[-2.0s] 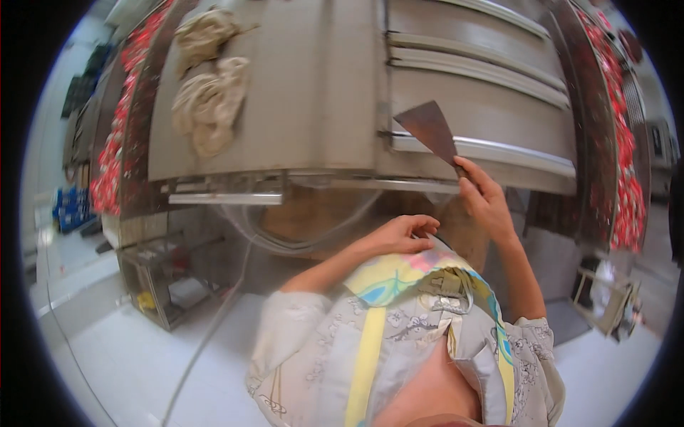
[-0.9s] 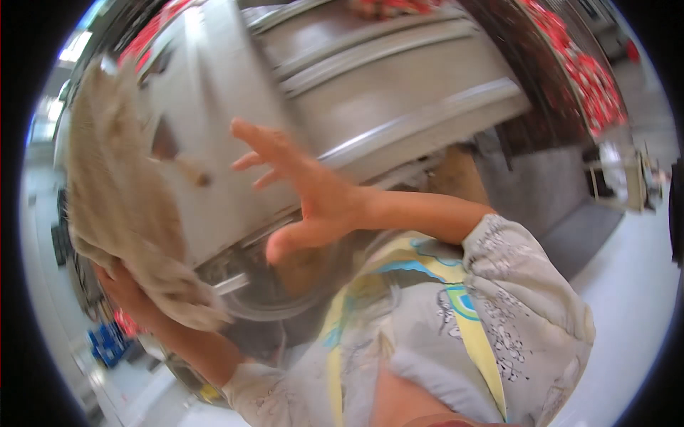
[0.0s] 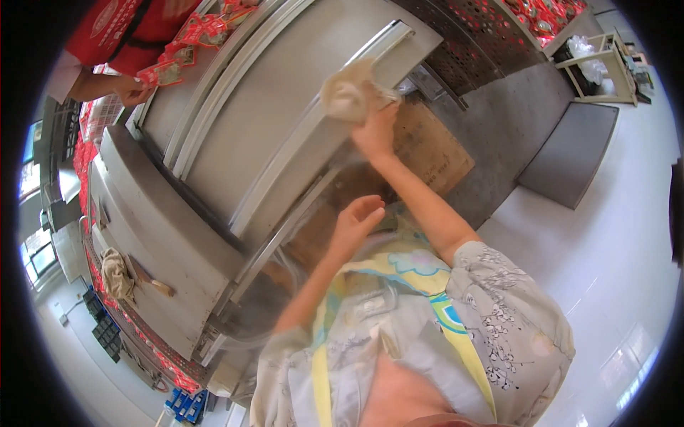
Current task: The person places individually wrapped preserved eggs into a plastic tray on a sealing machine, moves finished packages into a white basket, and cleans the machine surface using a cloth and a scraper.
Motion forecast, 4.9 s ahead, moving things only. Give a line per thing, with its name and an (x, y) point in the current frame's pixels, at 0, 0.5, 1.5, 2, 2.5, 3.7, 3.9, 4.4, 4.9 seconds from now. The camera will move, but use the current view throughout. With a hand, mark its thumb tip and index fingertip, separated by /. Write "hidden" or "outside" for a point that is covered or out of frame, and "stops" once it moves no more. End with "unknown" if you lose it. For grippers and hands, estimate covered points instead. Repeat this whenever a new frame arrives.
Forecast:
beige cleaning cloth: (351, 94) (412, 112) (394, 122) (382, 123) (65, 317) hidden hidden hidden hidden
left hand: (382, 215)/(380, 202) (372, 231)/(372, 218) (348, 248)/(348, 232) (342, 247)/(342, 233) (326, 261)/(322, 248) (448, 275)/(448, 265) (448, 315)/(471, 299) (414, 362)/(446, 371) (411, 364)/(437, 382)
right hand: (348, 119)/(369, 87) (420, 105)/(411, 100) (407, 108)/(393, 102) (388, 126)/(389, 104) (56, 279)/(38, 254) (469, 251)/(445, 245) (468, 282)/(459, 264) (417, 382)/(414, 375) (402, 374)/(409, 390)

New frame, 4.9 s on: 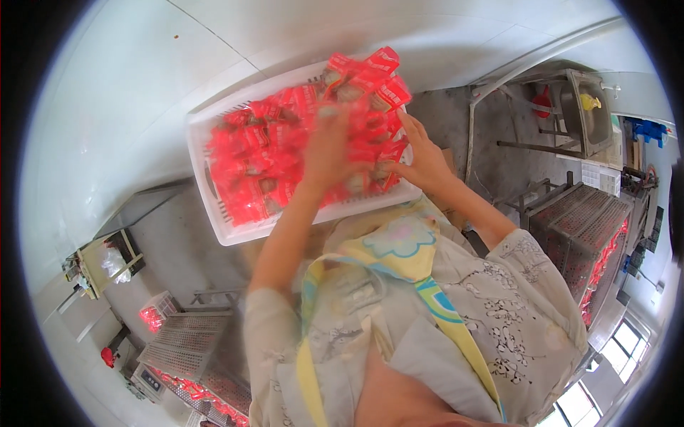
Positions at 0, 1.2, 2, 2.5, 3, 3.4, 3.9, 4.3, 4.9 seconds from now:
egg in red and clear pouch: hidden hidden hidden hidden hidden (347, 409) (366, 408) (373, 394) (392, 377)
left hand: (369, 166)/(341, 105) (296, 172)/(288, 166) (246, 300)/(239, 299) (326, 408)/(328, 407) (344, 401)/(351, 400) (346, 398)/(352, 396) (374, 397)/(371, 392) (377, 384)/(377, 382) (404, 371)/(403, 367)
right hand: (390, 168)/(401, 115) (376, 118)/(381, 88) (260, 217)/(246, 226) (269, 386)/(267, 391) (306, 394)/(300, 394) (297, 387)/(289, 394) (354, 401)/(357, 406) (368, 390)/(369, 388) (385, 376)/(380, 369)

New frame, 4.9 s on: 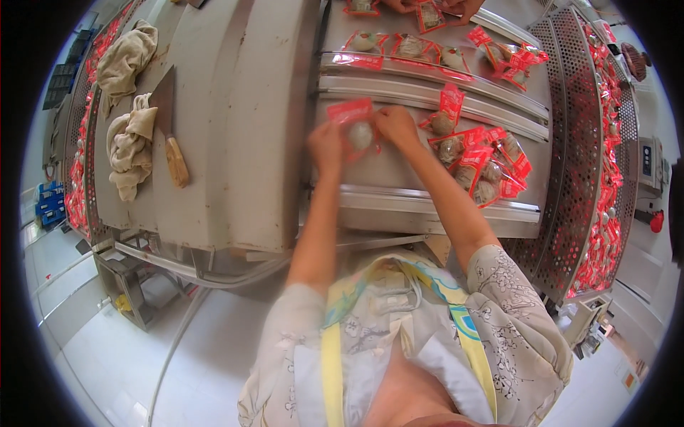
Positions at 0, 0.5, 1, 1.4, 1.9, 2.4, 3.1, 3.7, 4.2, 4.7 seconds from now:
egg in red and clear pouch: (356, 129) (361, 110) (361, 101) (357, 105) stops
egg in red and clear pouch: (446, 113) (446, 113) (446, 113) (444, 111) (399, 121) (399, 132) (404, 126) (411, 113) (402, 109) (402, 109)
left hand: (336, 121)/(337, 121) (336, 103)/(334, 108) (366, 107)/(359, 100) (431, 112)/(428, 103) (388, 125)/(383, 128) (380, 123)/(380, 129) (379, 119)/(384, 126) (403, 119)/(395, 110) (406, 134)/(412, 114) (365, 79)/(366, 74)
right hand: (371, 114)/(375, 121) (382, 103)/(382, 111) (391, 106)/(395, 103) (431, 147)/(435, 140) (412, 120)/(413, 121) (414, 120)/(415, 123) (420, 109)/(421, 113) (431, 108)/(429, 116) (419, 90)/(428, 81) (466, 122)/(474, 119)

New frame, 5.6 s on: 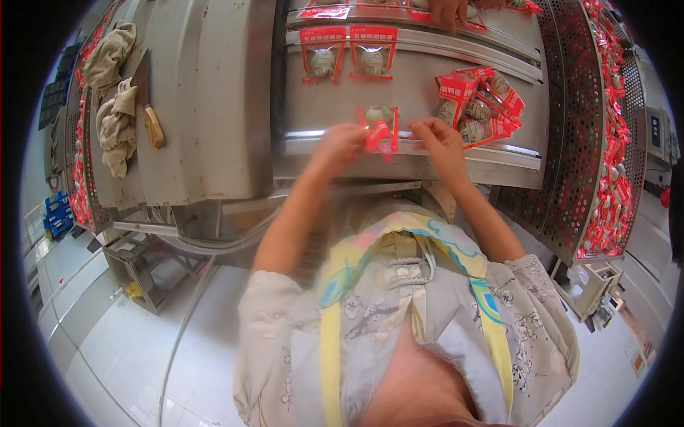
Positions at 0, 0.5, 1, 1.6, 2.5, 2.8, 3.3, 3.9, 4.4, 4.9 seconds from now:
egg in red and clear pouch: (377, 127) (356, 126) (326, 107) (326, 118) (320, 121) stops
egg in red and clear pouch: (452, 102) (452, 102) (452, 102) (452, 102) (387, 126) (389, 126) (373, 108) (374, 115) (371, 120) (365, 118)
egg in red and clear pouch: (483, 130) (483, 130) (483, 130) (483, 130) (483, 130) (483, 130) (483, 130) (483, 130) (474, 131) (453, 137)
left hand: (367, 127)/(368, 134) (343, 141)/(340, 135) (305, 122)/(301, 110) (309, 130)/(303, 115) (380, 128)/(374, 133) (380, 140)/(374, 137) (350, 124)/(352, 94) (351, 121)/(349, 98) (368, 157)/(374, 145) (443, 133)/(451, 149)
right hand: (406, 135)/(405, 132) (371, 130)/(378, 138) (344, 124)/(354, 121) (362, 111)/(373, 103) (403, 151)/(405, 145) (398, 136)/(399, 146) (390, 128)/(402, 128) (393, 126)/(399, 125) (485, 140)/(488, 127) (463, 137)/(466, 123)

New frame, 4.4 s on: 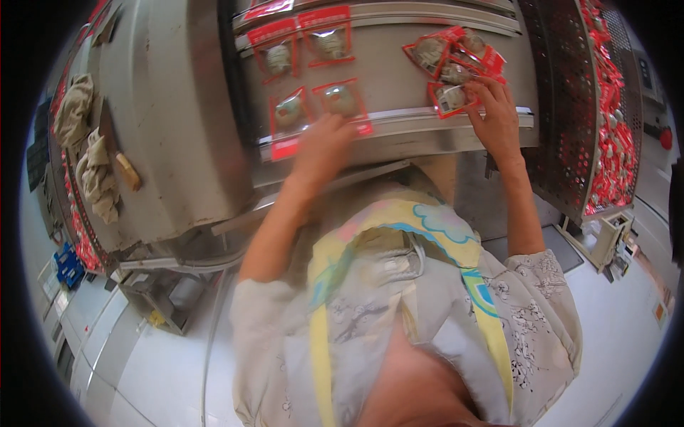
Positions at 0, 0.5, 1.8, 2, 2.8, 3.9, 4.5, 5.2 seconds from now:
egg in red and clear pouch: (455, 98) (433, 108) (393, 84) (395, 93) (401, 100) stops
egg in red and clear pouch: (432, 51) (432, 51) (432, 51) (432, 51) (432, 51) (404, 37) (396, 53) (383, 31)
left hand: (348, 144)/(352, 132) (423, 104)/(435, 119) (365, 100)/(364, 77) (369, 104)/(363, 85) (412, 92)/(414, 77) (388, 37)/(387, 37) (371, 47)/(372, 52) (390, 58)/(397, 39)
right hand: (469, 105)/(470, 90) (444, 106)/(445, 90) (413, 89)/(422, 89) (416, 104)/(423, 102) (443, 105)/(445, 99) (412, 33)/(409, 34) (402, 41)/(408, 52) (407, 17)/(412, 17)

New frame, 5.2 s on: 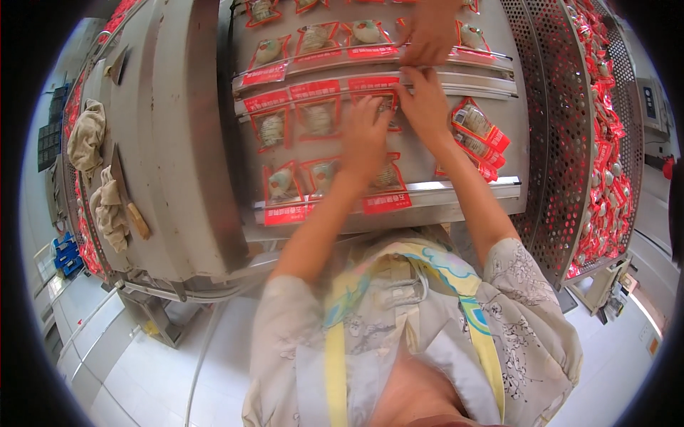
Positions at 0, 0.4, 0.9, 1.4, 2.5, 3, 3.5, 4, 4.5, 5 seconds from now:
egg in red and clear pouch: (479, 125) (476, 119) (481, 112) (428, 114) (425, 103) (418, 100) stops
egg in red and clear pouch: (476, 147) (476, 147) (476, 147) (476, 147) (476, 147) (484, 148) (499, 124) (492, 112) (476, 114) (480, 104)
left hand: (381, 129)/(389, 111) (427, 132)/(437, 110) (466, 119)/(465, 97) (413, 107)/(414, 116) (429, 126)/(434, 104) (460, 148)/(471, 127) (482, 133)/(481, 111) (472, 105)/(467, 105) (446, 105)/(449, 111) (480, 170)/(474, 162)
right hand: (402, 84)/(407, 83) (468, 111)/(477, 108) (482, 93)/(477, 102) (437, 104)/(438, 111) (443, 90)/(445, 95) (476, 132)/(485, 136) (501, 123)/(495, 123) (485, 109)/(479, 114) (477, 104)/(477, 115) (481, 88)/(489, 85)

